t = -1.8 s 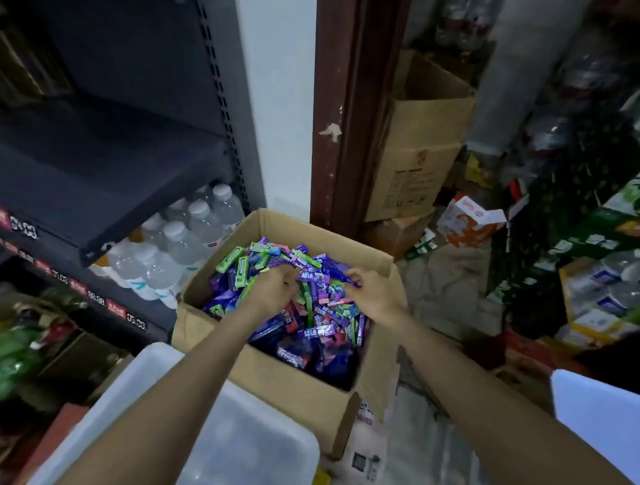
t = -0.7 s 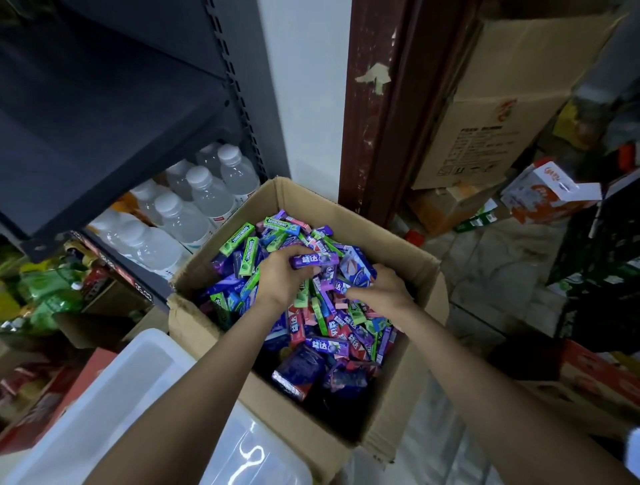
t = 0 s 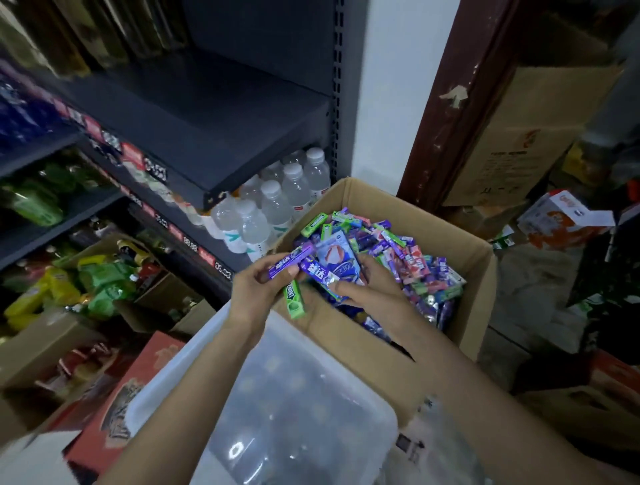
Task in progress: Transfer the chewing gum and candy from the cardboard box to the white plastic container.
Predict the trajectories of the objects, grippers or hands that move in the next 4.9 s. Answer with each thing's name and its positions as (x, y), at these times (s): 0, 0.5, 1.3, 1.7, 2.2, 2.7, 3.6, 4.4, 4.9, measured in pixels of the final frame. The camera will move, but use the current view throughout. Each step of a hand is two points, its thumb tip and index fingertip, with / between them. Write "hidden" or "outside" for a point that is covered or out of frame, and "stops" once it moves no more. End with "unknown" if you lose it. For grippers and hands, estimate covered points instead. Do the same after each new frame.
handful of mixed gum packs: (318, 268) (254, 363) (269, 376) stops
dark blue gum box: hidden hidden hidden hidden (358, 288) (349, 265) (254, 392) (252, 400) (252, 400)
blue watermelon gum box: hidden hidden hidden hidden (403, 301) (389, 288) (315, 394) (314, 403) (314, 403)
left hand: (294, 270)/(294, 257) (239, 359)/(240, 357) (275, 311)/(284, 298) (352, 319)/(350, 299) (357, 301)/(352, 279) (356, 281)/(346, 243) (252, 408)/(266, 375) (351, 281)/(363, 241) (356, 265)/(364, 250)
right hand: (332, 288)/(339, 267) (245, 378)/(257, 375) (315, 333)/(313, 316) (357, 333)/(359, 308) (416, 287)/(413, 278) (409, 277)/(406, 271) (315, 398)/(318, 385) (360, 286)/(381, 257) (393, 285)/(394, 263)

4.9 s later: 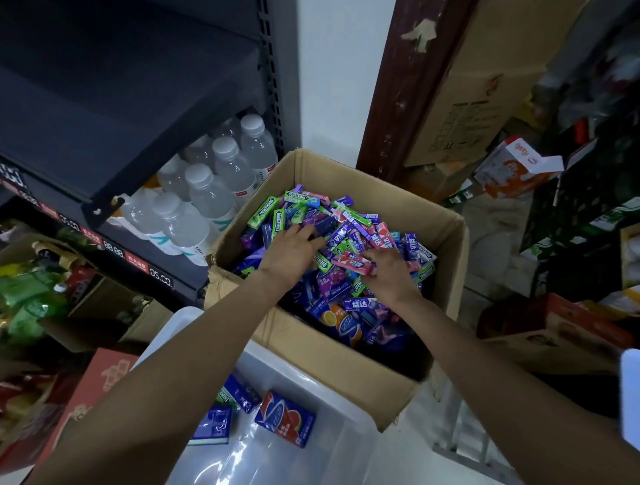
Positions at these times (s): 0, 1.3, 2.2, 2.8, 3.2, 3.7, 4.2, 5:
handful of green, pink and purple gum: (335, 255) (313, 262) (221, 392) (226, 382) stops
handful of purple and green gum: hidden hidden hidden (336, 243) (341, 238) (334, 235) (321, 244) (240, 409)
left hand: (317, 259)/(324, 238) (305, 275)/(294, 246) (197, 394)/(201, 368) (323, 246)/(321, 226) (331, 251)/(319, 207) (321, 229)/(318, 202) (320, 247)/(303, 227) (212, 431)/(209, 397)
right hand: (360, 276)/(359, 249) (315, 280)/(321, 243) (232, 407)/(231, 378) (351, 249)/(361, 221) (343, 255)/(363, 217) (343, 246)/(358, 228) (328, 260)/(340, 235) (269, 422)/(279, 393)

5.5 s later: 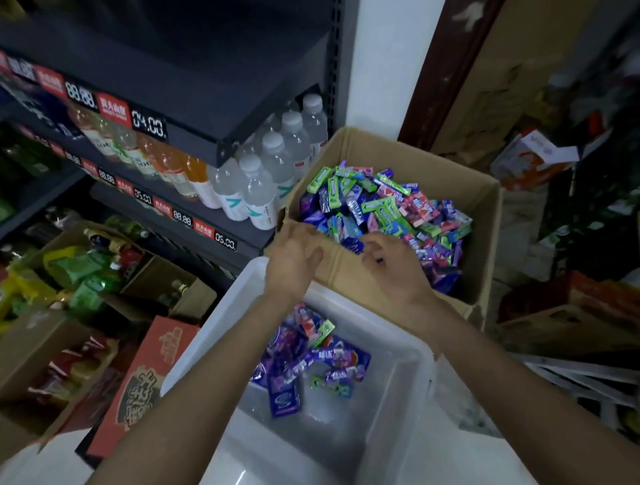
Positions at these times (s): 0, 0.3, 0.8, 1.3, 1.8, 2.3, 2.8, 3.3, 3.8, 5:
small bunch of blue and pink gum packs: hidden hidden hidden hidden (347, 208) (325, 187) (275, 276) (279, 347) (261, 369) (261, 369)
blue fruit gum packet: hidden hidden hidden (356, 225) (356, 225) (356, 225) (315, 272) (318, 344) (317, 387) (317, 387)
left hand: (318, 247)/(311, 226) (315, 224)/(288, 192) (313, 222)/(288, 188) (316, 222)/(298, 182) (352, 226)/(339, 200) (338, 200)/(319, 178) (291, 292)/(272, 257) (278, 343)/(272, 315) (317, 236)/(285, 202) (344, 198)/(341, 171)
right hand: (363, 253)/(359, 238) (347, 217)/(357, 195) (333, 229)/(350, 200) (351, 223)/(356, 212) (372, 196)/(364, 196) (361, 198)/(360, 190) (330, 271)/(337, 267) (337, 340)/(334, 335) (362, 231)/(363, 220) (388, 197)/(390, 199)

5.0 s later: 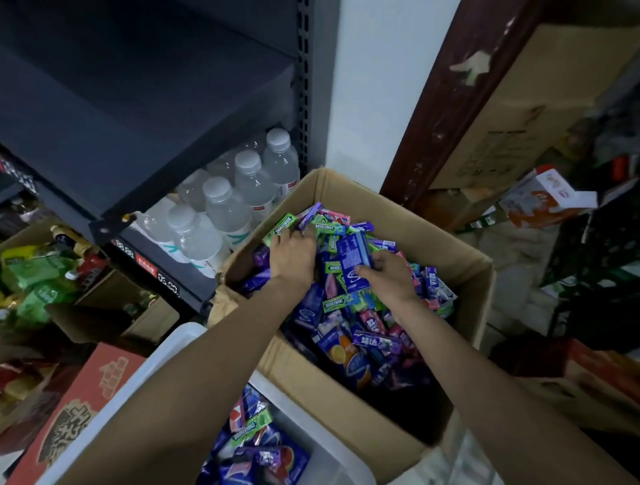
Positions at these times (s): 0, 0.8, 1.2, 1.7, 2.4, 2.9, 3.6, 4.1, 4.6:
purple gum packet with green stick: (296, 248) (201, 352) (175, 437) (179, 454) hidden hidden hidden hidden hidden
flat blue gum packet: (354, 260) (277, 325) (239, 425) (262, 433) stops
blue-purple gum packet: hidden hidden hidden hidden hidden (302, 250) (298, 253) (283, 259) (183, 404)
flat blue gum packet: hidden hidden hidden hidden hidden hidden hidden (334, 259) (235, 420)
left hand: (306, 253)/(307, 219) (193, 327)/(188, 296) (170, 407)/(175, 385) (214, 346)/(228, 325) (296, 252)/(289, 236) (288, 249)/(281, 240) (286, 250)/(277, 241) (257, 253)/(257, 240) (173, 377)/(178, 365)
right hand: (354, 266)/(355, 269) (282, 340)/(275, 328) (234, 439)/(240, 403) (286, 376)/(275, 357) (348, 278)/(351, 248) (350, 258)/(327, 245) (353, 262)/(333, 246) (337, 247)/(349, 245) (238, 393)/(247, 369)

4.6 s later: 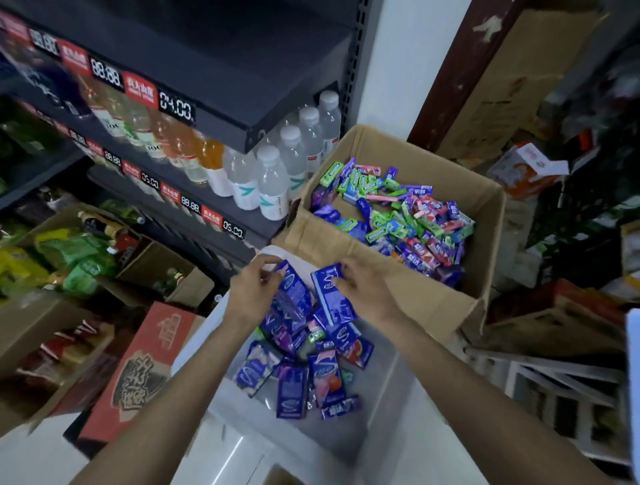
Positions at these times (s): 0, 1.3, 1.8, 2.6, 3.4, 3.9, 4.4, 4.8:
flat blue gum packet: (333, 294) (333, 312) (333, 312) (333, 312) hidden hidden hidden hidden
handful of pink and blue gum packs: hidden (383, 194) (375, 200) (381, 181) (322, 331) (332, 332) stops
left hand: (282, 267)/(283, 261) (374, 202)/(354, 185) (373, 210)/(359, 204) (371, 177)/(363, 169) (310, 320)/(301, 299) (324, 265)/(327, 247) (374, 184)/(360, 169) (362, 181)/(347, 158)
right hand: (332, 276)/(333, 264) (394, 193)/(399, 175) (383, 201)/(389, 188) (386, 180)/(381, 172) (342, 325)/(344, 317) (381, 278)/(369, 267) (387, 190)/(393, 165) (388, 182)/(387, 170)

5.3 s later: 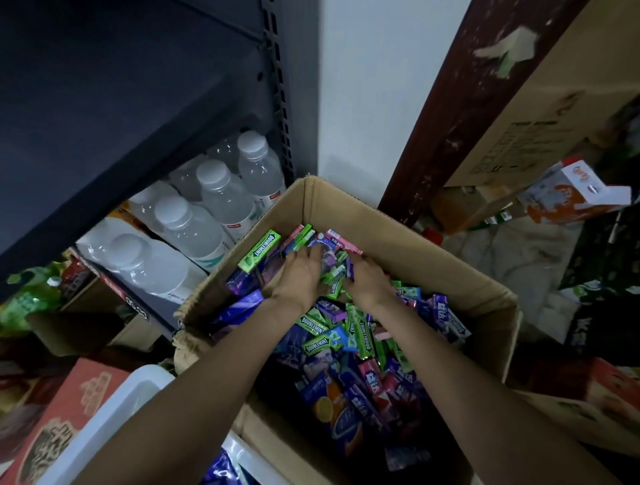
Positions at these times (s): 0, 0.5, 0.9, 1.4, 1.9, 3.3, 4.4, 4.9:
handful of purple gum packs: (332, 265) (325, 273) (314, 272) (203, 417) outside hidden hidden hidden
handful of green and blue gum packs: hidden hidden hidden (308, 273) (308, 273) (327, 257) (327, 276) (328, 270)
left hand: (324, 283)/(317, 248) (317, 293)/(309, 265) (314, 276)/(306, 267) (210, 396)/(185, 374) outside (335, 275)/(302, 238) (325, 289)/(307, 267) (325, 276)/(313, 266)
right hand: (343, 276)/(348, 256) (345, 279)/(342, 267) (345, 275)/(340, 259) (243, 427)/(225, 438) outside (340, 277)/(355, 250) (343, 288)/(357, 278) (341, 275)/(344, 268)

